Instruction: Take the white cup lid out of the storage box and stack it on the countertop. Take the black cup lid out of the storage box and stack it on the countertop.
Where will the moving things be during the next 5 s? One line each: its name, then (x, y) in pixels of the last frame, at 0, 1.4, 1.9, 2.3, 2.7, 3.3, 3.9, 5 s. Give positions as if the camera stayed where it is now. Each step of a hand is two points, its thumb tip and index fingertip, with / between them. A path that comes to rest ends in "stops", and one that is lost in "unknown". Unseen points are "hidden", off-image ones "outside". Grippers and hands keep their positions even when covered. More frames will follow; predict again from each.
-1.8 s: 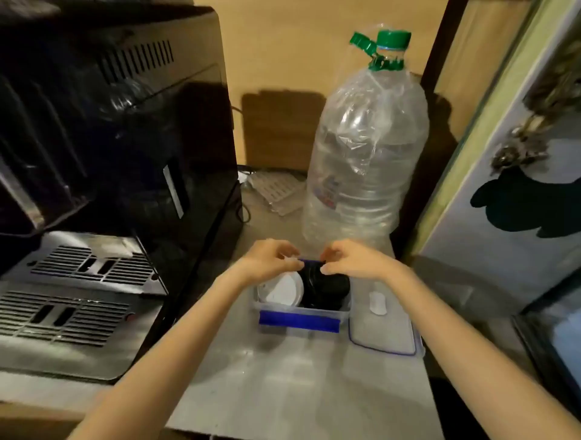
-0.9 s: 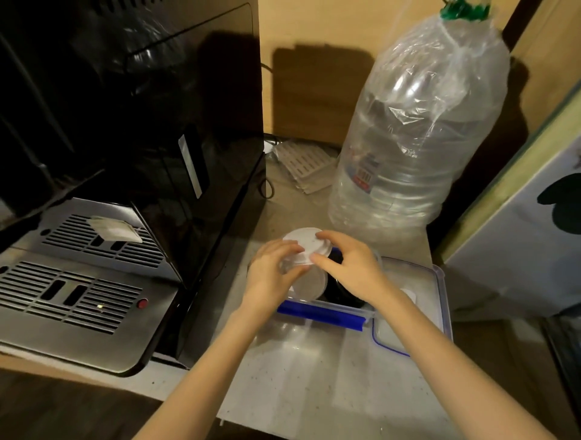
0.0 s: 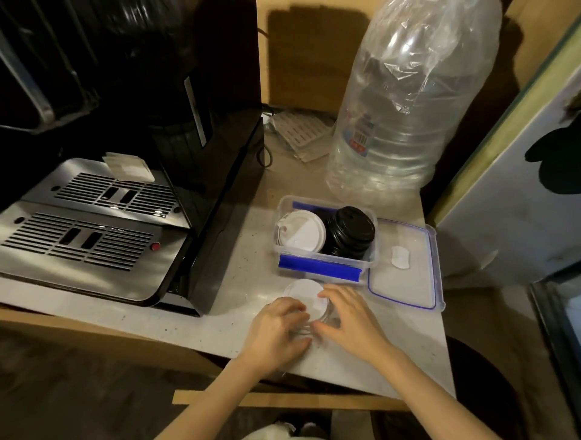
small stack of white cup lids: (305, 302) (306, 321) stops
stack of white cup lids: (301, 232) (304, 240) (311, 297) (307, 302) stops
stack of black cup lids: (350, 230) (350, 230) (350, 230) (350, 230) (350, 230) (353, 219) (350, 221) (382, 326)
left hand: (314, 335)/(313, 315) (292, 223)/(284, 214) (302, 283)/(287, 286) (301, 289)/(285, 277) (312, 249)/(304, 239) (328, 236)/(316, 206) (340, 238)/(330, 211) (384, 353)/(367, 291)
right hand: (311, 322)/(314, 292) (313, 267)/(309, 209) (308, 323)/(308, 271) (304, 327)/(311, 272) (339, 268)/(336, 247) (341, 247)/(362, 203) (340, 248)/(359, 210) (373, 356)/(379, 287)

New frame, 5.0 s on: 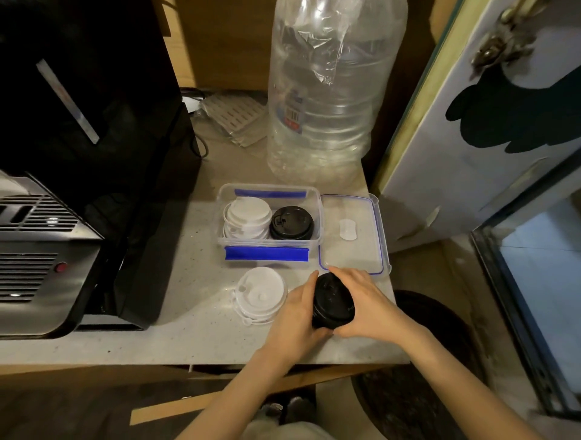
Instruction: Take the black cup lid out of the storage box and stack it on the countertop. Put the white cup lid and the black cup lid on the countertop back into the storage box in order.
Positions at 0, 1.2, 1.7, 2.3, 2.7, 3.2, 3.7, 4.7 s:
left hand: (338, 326)/(317, 269) (332, 331)/(316, 277) (317, 288)/(307, 246) (258, 218)/(240, 200) (253, 227)/(237, 219) (240, 232)/(236, 203) (244, 231)/(237, 209) (269, 314)/(252, 272)
right hand: (329, 330)/(327, 263) (324, 333)/(326, 272) (326, 260)/(328, 226) (253, 220)/(266, 203) (246, 230)/(255, 203) (248, 241)/(250, 204) (248, 239)/(250, 197) (268, 317)/(255, 270)

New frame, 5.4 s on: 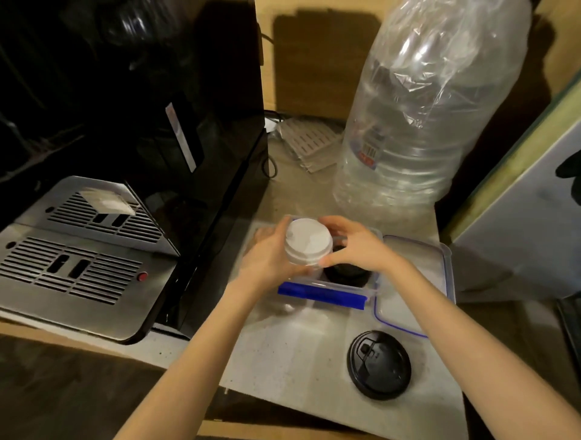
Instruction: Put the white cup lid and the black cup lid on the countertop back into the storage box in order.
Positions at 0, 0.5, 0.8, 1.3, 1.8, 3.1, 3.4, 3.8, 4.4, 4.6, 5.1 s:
stack of white cup lids: (308, 239) (308, 250) (309, 250) (308, 250) (307, 251) (302, 254) stops
stack of black cup lids: (379, 365) (379, 365) (379, 365) (379, 365) (379, 365) (384, 340) (374, 266) (356, 243) (353, 254) stops
left hand: (322, 269)/(303, 218) (322, 268)/(295, 226) (312, 268)/(296, 232) (309, 268)/(294, 228) (308, 267)/(294, 226) (384, 376)/(375, 302) (366, 299)/(362, 238) (347, 267)/(349, 219) (349, 275)/(346, 226) (351, 276)/(346, 225) (350, 281)/(344, 240)
right hand: (317, 266)/(315, 222) (311, 274)/(309, 232) (311, 272)/(309, 229) (305, 268)/(307, 228) (311, 260)/(321, 219) (382, 379)/(400, 302) (375, 303)/(385, 237) (353, 269)/(358, 223) (344, 265)/(361, 230) (345, 266)/(362, 229) (347, 275)/(360, 239)

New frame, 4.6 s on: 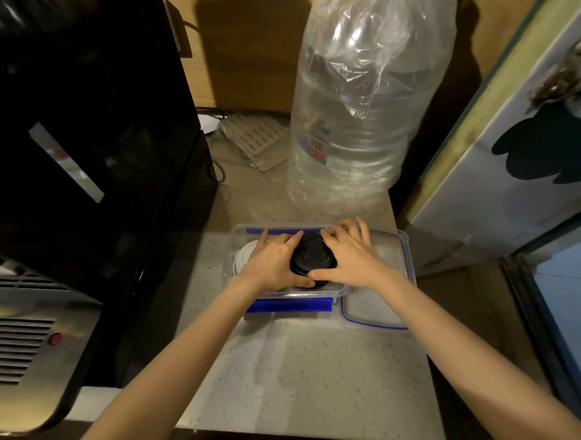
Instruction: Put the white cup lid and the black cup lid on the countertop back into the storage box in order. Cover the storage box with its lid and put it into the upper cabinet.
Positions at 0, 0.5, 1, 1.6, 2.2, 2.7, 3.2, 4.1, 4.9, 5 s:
stack of black cup lids: (312, 257) (314, 260) (319, 268) (327, 289) stops
clear blue-rimmed box lid: (378, 280) (378, 280) (378, 280) (377, 277) (412, 252) (307, 240) (289, 261) (302, 281) stops
left hand: (314, 281)/(303, 227) (314, 286)/(303, 242) (324, 293)/(307, 232) (371, 327)/(379, 306) (390, 291)/(398, 282) (242, 248)/(241, 232) (233, 260)/(238, 261) (251, 281)/(224, 269) (285, 234)/(276, 241) (283, 234)/(276, 249)
right hand: (306, 272)/(320, 228) (309, 281)/(319, 240) (329, 260)/(334, 233) (418, 287)/(415, 284) (436, 237)/(429, 229) (362, 230)/(370, 219) (340, 248)/(344, 241) (340, 246)/(354, 227) (300, 246)/(326, 256) (300, 246)/(326, 257)

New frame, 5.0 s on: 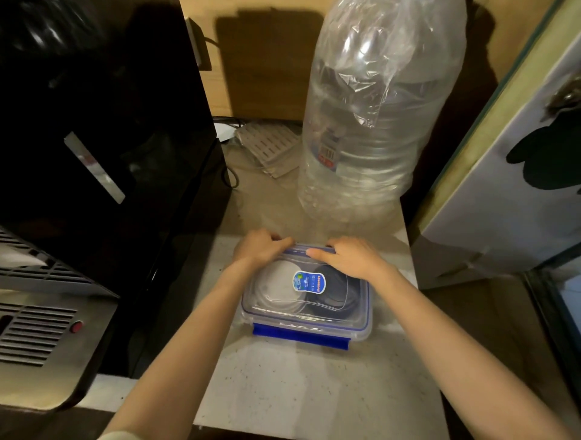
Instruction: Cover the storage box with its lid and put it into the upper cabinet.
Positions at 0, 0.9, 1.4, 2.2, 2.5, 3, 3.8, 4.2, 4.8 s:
clear blue-rimmed box lid: (308, 287) (308, 285) (308, 285) (308, 285) (308, 285) (310, 285) outside hidden hidden
clear storage box with blue latches: (306, 298) (306, 298) (306, 298) (306, 298) (306, 298) (309, 302) outside hidden hidden
left hand: (292, 239)/(285, 253) (293, 239)/(292, 237) (293, 354)/(294, 302) (292, 330)/(302, 291) (292, 325)/(300, 292) (260, 281)/(257, 284) unknown
right hand: (307, 251)/(334, 263) (316, 246)/(325, 228) (312, 353)/(321, 309) (323, 338)/(318, 304) (324, 335)/(318, 305) (359, 303)/(369, 297) outside unknown

